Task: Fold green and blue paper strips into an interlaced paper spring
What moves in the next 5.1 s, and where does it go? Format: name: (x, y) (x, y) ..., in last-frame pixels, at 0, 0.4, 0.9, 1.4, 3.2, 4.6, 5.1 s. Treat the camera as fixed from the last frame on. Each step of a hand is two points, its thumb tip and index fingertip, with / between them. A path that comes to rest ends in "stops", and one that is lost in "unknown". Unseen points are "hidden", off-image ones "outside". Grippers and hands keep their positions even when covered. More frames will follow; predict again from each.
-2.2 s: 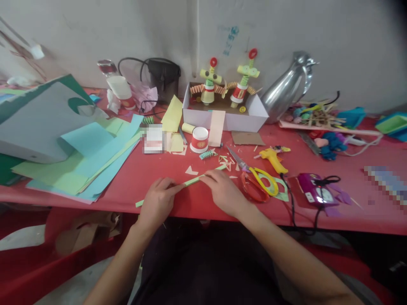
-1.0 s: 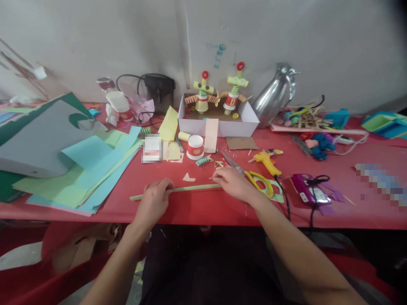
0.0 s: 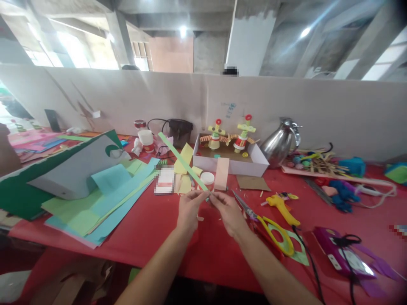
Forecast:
narrow green paper strip: (185, 164) (183, 170) (190, 171) (182, 182) hidden (183, 213) (183, 215)
right hand: (209, 194)/(207, 198) (220, 194)/(218, 188) (202, 210)/(203, 217) (197, 216)/(198, 221) (239, 218)/(238, 211) (247, 224)/(239, 222) (239, 208)/(234, 205)

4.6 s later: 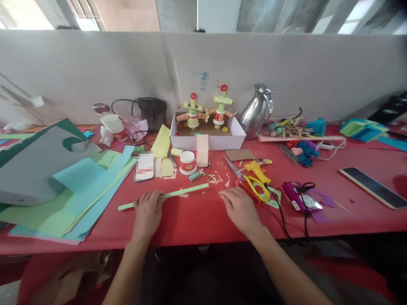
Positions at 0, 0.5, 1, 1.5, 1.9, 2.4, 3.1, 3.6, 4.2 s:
light blue paper strip: (108, 197) (108, 197) (103, 183) (119, 194) (193, 258) (180, 226) (178, 220) (178, 221) (176, 218)
left hand: (161, 197)/(164, 196) (141, 195)/(144, 193) (91, 195)/(86, 196) (106, 208)/(106, 202) (179, 237)/(190, 231) (143, 222)/(147, 218) (189, 231)/(192, 222) (189, 229)/(193, 225) (187, 220)/(185, 223)
right hand: (224, 193)/(218, 193) (218, 181)/(214, 179) (221, 177)/(218, 175) (212, 206)/(207, 198) (249, 233)/(223, 189) (217, 220)/(208, 209) (229, 220)/(218, 213) (224, 217)/(221, 214) (222, 212)/(225, 215)

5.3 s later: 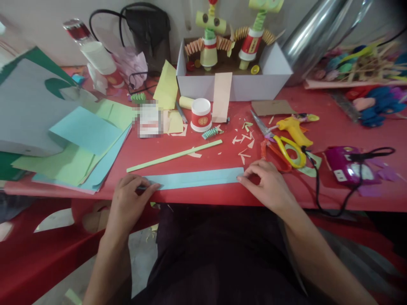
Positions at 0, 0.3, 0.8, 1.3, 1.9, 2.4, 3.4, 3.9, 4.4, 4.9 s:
left hand: (157, 184)/(149, 190) (148, 183)/(144, 182) (224, 181)/(229, 181) (223, 178)/(226, 164) (225, 180)/(230, 174) (227, 179)/(229, 179) (210, 179)/(217, 175) (194, 185)/(205, 179) (165, 181)/(178, 178) (150, 191)/(161, 183)
right hand: (240, 175)/(247, 180) (243, 176)/(244, 176) (242, 175)/(242, 176) (241, 170)/(232, 169) (244, 169)/(235, 173) (253, 175)/(235, 173) (223, 194)/(219, 173) (219, 194)/(216, 174) stops

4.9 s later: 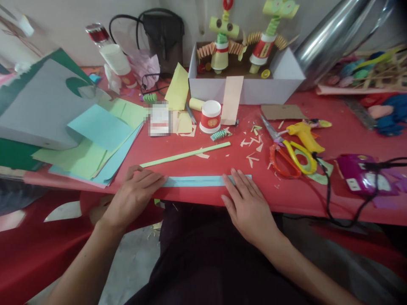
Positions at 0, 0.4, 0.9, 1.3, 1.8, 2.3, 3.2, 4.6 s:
light blue paper strip: (198, 180) (197, 181) (196, 182) (199, 181) (199, 182) (191, 180) (194, 178) (190, 183)
left hand: (159, 187)/(170, 181) (142, 189)/(153, 180) (207, 198)/(216, 176) (218, 201)/(209, 178) (159, 201)/(151, 182) (228, 201)/(226, 175) (223, 177)/(228, 177) (221, 190)/(229, 183)
right hand: (225, 196)/(224, 176) (224, 197)/(225, 176) (226, 197)/(224, 178) (224, 198)/(224, 178) (224, 198)/(224, 177) (230, 197)/(230, 176) (244, 177)/(243, 176) (254, 184)/(246, 179)

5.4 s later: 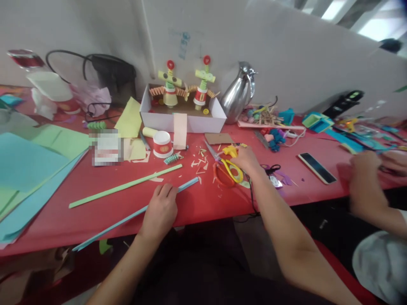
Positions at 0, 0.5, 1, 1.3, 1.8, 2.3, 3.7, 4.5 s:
yellow hot glue gun: (232, 152) (240, 165) (214, 193) (209, 194) (216, 190) (214, 191) (228, 155) (230, 161)
right hand: (234, 158)/(234, 151) (234, 178)/(229, 175) (212, 202)/(212, 212) (208, 201)/(210, 212) (214, 197)/(217, 207) (207, 200)/(211, 210) (228, 158)/(235, 153) (205, 189)/(195, 180)

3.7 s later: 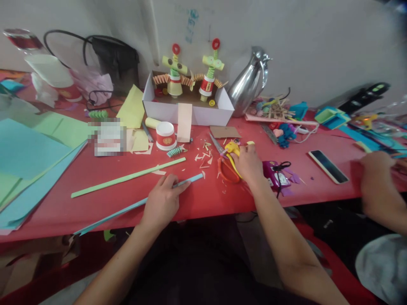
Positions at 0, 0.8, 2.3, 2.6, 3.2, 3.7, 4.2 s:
light blue paper strip: (144, 202) (145, 202) (165, 185) (165, 185) (163, 187) (159, 190) (160, 191)
left hand: (174, 189)/(189, 183) (181, 191)/(191, 184) (160, 193)/(167, 183) (157, 198)/(167, 189) (146, 206)/(157, 194) (119, 216)/(134, 207) (108, 234)/(124, 215)
right hand: (233, 154)/(241, 148) (209, 184)/(198, 175) (202, 174)/(195, 168) (203, 175)/(195, 166) (176, 195)/(171, 183) stops

